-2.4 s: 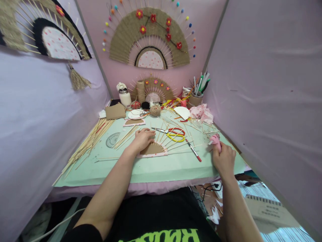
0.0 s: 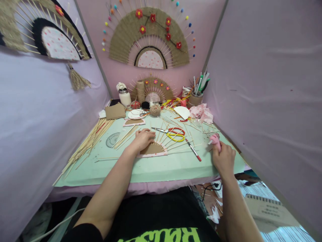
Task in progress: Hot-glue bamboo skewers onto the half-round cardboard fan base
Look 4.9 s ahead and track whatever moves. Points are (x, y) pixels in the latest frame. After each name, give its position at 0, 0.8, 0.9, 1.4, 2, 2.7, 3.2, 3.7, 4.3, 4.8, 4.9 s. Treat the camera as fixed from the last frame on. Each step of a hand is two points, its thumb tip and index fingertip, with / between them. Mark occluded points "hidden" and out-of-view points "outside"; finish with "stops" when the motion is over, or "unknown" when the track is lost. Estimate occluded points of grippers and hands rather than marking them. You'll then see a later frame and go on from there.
pink hot glue gun: (215, 141) (215, 141) (215, 141) (215, 141) (215, 140) (215, 140) (216, 140) (230, 137) (175, 138) (165, 140) (164, 140)
thin bamboo skewer: (164, 134) (164, 134) (164, 134) (164, 134) (164, 134) (164, 134) (164, 134) (162, 130) (138, 118) (135, 119) (135, 119)
left hand: (154, 140)/(155, 141) (154, 140)/(156, 140) (154, 140)/(156, 141) (154, 140)/(155, 141) (154, 140)/(155, 141) (153, 133)/(156, 131) (159, 130)/(157, 132) (157, 130)/(157, 132) (140, 120)/(142, 125) (138, 120)/(139, 125) (138, 120)/(139, 125)
right hand: (214, 144)/(216, 142) (214, 145)/(215, 142) (214, 144)/(216, 142) (214, 144)/(216, 142) (214, 145)/(216, 142) (214, 145)/(216, 142) (215, 145)/(216, 141) (229, 141)/(226, 141) (177, 141)/(174, 148) (166, 142)/(169, 150) (166, 142)/(169, 150)

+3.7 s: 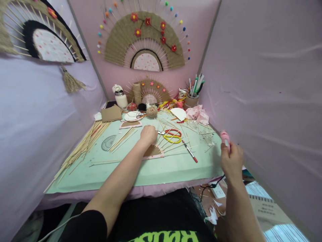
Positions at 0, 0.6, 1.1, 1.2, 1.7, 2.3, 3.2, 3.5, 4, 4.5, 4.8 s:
pink hot glue gun: (225, 138) (171, 140) (161, 142) (161, 142) (161, 142) (160, 143) (160, 144) (159, 144) (161, 144) (209, 137) (217, 139)
thin bamboo skewer: (159, 132) (134, 121) (131, 121) (131, 122) (131, 122) (131, 122) (132, 122) (132, 121) (132, 121) (153, 124) (156, 130)
left hand: (154, 132)/(154, 134) (136, 123)/(138, 127) (134, 122)/(135, 127) (134, 122)/(135, 127) (134, 122)/(135, 127) (135, 122)/(136, 127) (135, 122)/(136, 127) (135, 122)/(136, 127) (135, 122)/(137, 127) (152, 127)/(151, 132) (155, 132)/(154, 135)
right hand: (224, 142)/(222, 141) (173, 143)/(171, 150) (162, 144)/(165, 152) (162, 144)/(165, 153) (162, 144)/(166, 153) (162, 145)/(166, 153) (161, 146)/(165, 154) (161, 147)/(165, 155) (163, 147)/(166, 157) (206, 141)/(202, 146) (217, 142)/(214, 144)

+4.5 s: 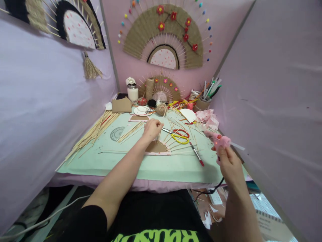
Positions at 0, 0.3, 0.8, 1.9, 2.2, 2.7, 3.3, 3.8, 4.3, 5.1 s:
pink hot glue gun: (222, 142) (227, 146) (221, 147) (218, 148) stops
thin bamboo skewer: (164, 121) (165, 127) (166, 130) (168, 134) stops
left hand: (162, 124)/(161, 128) (164, 129)/(162, 132) (165, 129)/(163, 131) (165, 130)/(162, 133) (163, 128)/(161, 129) (159, 137)/(162, 133) (160, 137)/(163, 135) stops
right hand: (218, 146)/(212, 150) (227, 148)/(223, 150) (220, 150)/(221, 151) (218, 151)/(221, 150) (217, 151)/(222, 149) stops

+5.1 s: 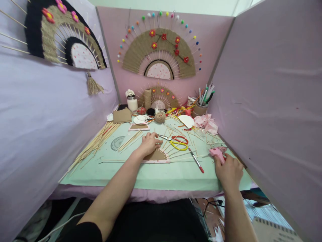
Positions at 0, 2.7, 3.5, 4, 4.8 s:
left hand: (159, 145)/(162, 144) (144, 138)/(148, 135) (146, 138)/(149, 137) (146, 138)/(149, 136) (149, 138)/(151, 137)

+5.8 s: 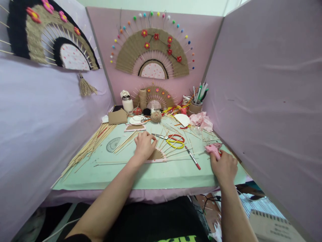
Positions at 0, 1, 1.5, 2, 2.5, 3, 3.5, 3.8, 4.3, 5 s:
pink hot glue gun: (213, 150) (213, 149) (237, 147) (185, 146) (169, 146) (168, 146) (168, 147) (168, 147) (167, 148) (167, 149)
thin bamboo skewer: (158, 138) (162, 132) (144, 124) (143, 125) (144, 124) stops
left hand: (155, 139)/(155, 141) (163, 136)/(162, 139) (146, 128)/(148, 131) (144, 130)/(146, 133) stops
right hand: (213, 153)/(220, 151) (214, 152)/(219, 150) (235, 151)/(236, 149) (188, 150)/(185, 156) (172, 150)/(171, 158) (172, 150)/(171, 158) (171, 150)/(171, 158) (170, 150)/(170, 158) (170, 151)/(170, 159) (169, 153)/(171, 162)

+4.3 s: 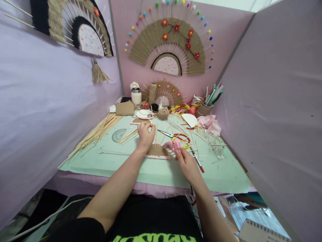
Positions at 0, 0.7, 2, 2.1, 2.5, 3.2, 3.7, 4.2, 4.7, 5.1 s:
pink hot glue gun: (174, 146) (173, 147) (175, 145) (175, 145) (174, 145) (176, 144) (196, 141) (223, 151) (220, 152) (219, 152)
thin bamboo skewer: (153, 120) (154, 120) (158, 124) (158, 124) (158, 124) (159, 124) (160, 125) (167, 128) (169, 129) (169, 130)
left hand: (153, 125)/(154, 129) (153, 125)/(154, 129) (157, 128)/(158, 132) (157, 128)/(158, 132) (157, 129)/(157, 132) (157, 129)/(158, 132) (158, 129)/(159, 133) (167, 133)/(166, 136) (168, 135)/(167, 138) (168, 136)/(167, 139)
right hand: (177, 149)/(175, 157) (176, 151)/(176, 160) (178, 150)/(175, 156) (177, 150)/(175, 156) (177, 149)/(176, 157) (177, 147)/(177, 156) (198, 147)/(194, 150) (221, 153)/(223, 153) (220, 155)/(221, 154) (219, 154)/(221, 154)

